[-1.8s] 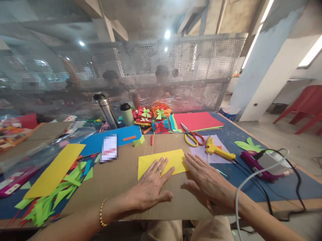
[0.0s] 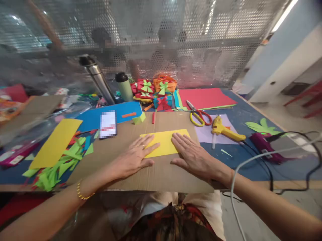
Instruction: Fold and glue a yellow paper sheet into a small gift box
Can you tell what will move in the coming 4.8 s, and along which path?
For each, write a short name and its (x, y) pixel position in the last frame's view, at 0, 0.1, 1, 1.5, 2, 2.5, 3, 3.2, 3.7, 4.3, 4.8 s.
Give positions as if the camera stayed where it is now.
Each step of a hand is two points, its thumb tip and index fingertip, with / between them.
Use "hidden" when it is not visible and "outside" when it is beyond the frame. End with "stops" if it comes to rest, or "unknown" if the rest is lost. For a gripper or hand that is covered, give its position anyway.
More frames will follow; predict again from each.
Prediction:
folded yellow paper sheet: (164, 143) (165, 142) (166, 143) (170, 141) (170, 141) (168, 142) (171, 142) (174, 142) (172, 141) (169, 138) (165, 127)
left hand: (154, 164)/(159, 144) (148, 161)/(151, 141) (158, 158)/(161, 141) (159, 159)/(162, 141) (162, 161)/(163, 139) (146, 185)/(149, 155) (164, 152)/(159, 142) (166, 152)/(161, 141) (157, 143)/(156, 135) (153, 130)/(152, 132) (148, 130)/(154, 128)
right hand: (172, 163)/(169, 139) (171, 163)/(169, 139) (170, 160)/(170, 139) (185, 179)/(182, 152) (174, 171)/(168, 145) (174, 171)/(170, 145) (177, 146)/(171, 139) (177, 140)/(174, 132) (176, 138)/(179, 131) (180, 130)/(180, 132) (185, 132)/(173, 130)

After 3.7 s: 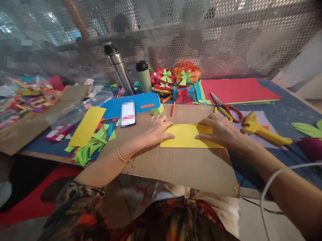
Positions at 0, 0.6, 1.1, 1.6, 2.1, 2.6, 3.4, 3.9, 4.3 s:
folded yellow paper sheet: (190, 136) (187, 133) (186, 120) (189, 136) stops
left hand: (174, 136)/(173, 128) (171, 122)/(170, 125) (168, 122)/(174, 120) (172, 149)/(172, 154) (169, 145)/(157, 149) (167, 142)/(170, 139) (167, 140)/(168, 137) (166, 141)/(165, 130) (164, 139)/(165, 130)
right hand: (194, 133)/(198, 126) (201, 125)/(200, 127) (209, 127)/(195, 124) (215, 165)/(200, 156) (216, 153)/(212, 158) (208, 146)/(211, 141) (212, 145)/(215, 137) stops

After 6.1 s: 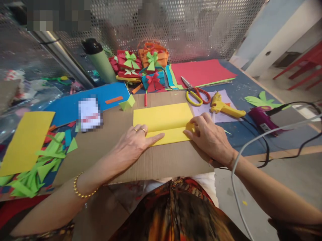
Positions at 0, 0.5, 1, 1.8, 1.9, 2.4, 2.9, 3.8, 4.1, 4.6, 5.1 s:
left hand: (146, 139)/(162, 135) (147, 139)/(163, 133) (144, 139)/(162, 135) (147, 140)/(160, 134) (147, 139)/(161, 134) (174, 159)/(172, 140) (164, 163)/(155, 143) (160, 162)/(149, 137) (180, 185)/(171, 138) (156, 178)/(147, 139) (176, 181)/(169, 137)
right hand: (186, 130)/(190, 125) (172, 150)/(170, 140) (186, 154)/(182, 139) (175, 164)/(168, 139) (176, 163)/(167, 139) (176, 162)/(167, 140) (177, 160)/(167, 139) (176, 160)/(168, 139) (177, 161)/(168, 139) (177, 161)/(168, 139) (174, 162)/(167, 139)

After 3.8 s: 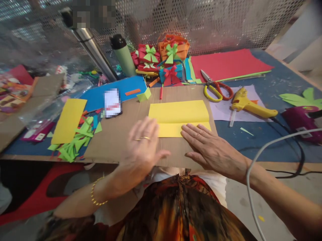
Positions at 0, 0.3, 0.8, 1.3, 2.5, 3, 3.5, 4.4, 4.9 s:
folded yellow paper sheet: (179, 120) (178, 119) (178, 119) (178, 118) (177, 120) (178, 119) (180, 128) (174, 147) (171, 144)
left hand: (169, 152)/(161, 128) (186, 176)/(182, 131) (164, 166)/(159, 130) (183, 172)/(180, 130) (170, 167)/(165, 132) (170, 158)/(164, 129) (169, 152)/(166, 133) (144, 142)/(155, 150) (134, 153)/(153, 148)
right hand: (185, 153)/(179, 132) (186, 154)/(179, 132) (186, 154)/(179, 132) (183, 154)/(179, 132) (186, 153)/(182, 130) (186, 151)/(180, 129) (209, 143)/(200, 125) (194, 172)/(188, 142) (193, 168)/(186, 148)

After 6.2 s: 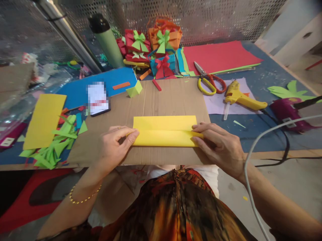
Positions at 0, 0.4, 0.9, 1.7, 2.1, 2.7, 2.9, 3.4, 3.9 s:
left hand: (135, 132)/(137, 135) (138, 130)/(136, 135) (140, 131)/(143, 130) (138, 133)/(156, 129) (139, 131)/(150, 123) (137, 131)/(139, 115) (136, 131)/(139, 115) (136, 130)/(141, 115) (136, 131)/(141, 118)
right hand: (195, 136)/(197, 144) (194, 134)/(197, 140) (194, 133)/(197, 135) (194, 133)/(188, 131) (194, 134)/(190, 132) stops

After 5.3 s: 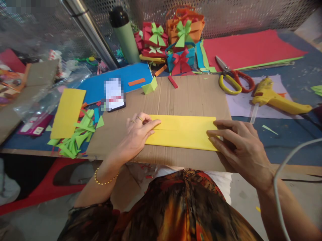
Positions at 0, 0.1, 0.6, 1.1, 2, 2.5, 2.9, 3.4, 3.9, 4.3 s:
left hand: (150, 127)/(160, 123) (150, 128)/(160, 122) (151, 127)/(159, 122) (153, 131)/(174, 130) (155, 133)/(173, 130) (153, 132)/(172, 130) (155, 133)/(172, 130) (200, 180)/(189, 132) (175, 175)/(170, 135) (162, 161)/(146, 120)
right hand: (212, 137)/(208, 135) (212, 137)/(208, 135) (212, 137)/(209, 134) (212, 136)/(208, 134) (178, 172)/(181, 133) (218, 163)/(237, 130) (182, 167)/(183, 131) (183, 167)/(186, 132) (184, 168)/(186, 134) (180, 168)/(186, 132)

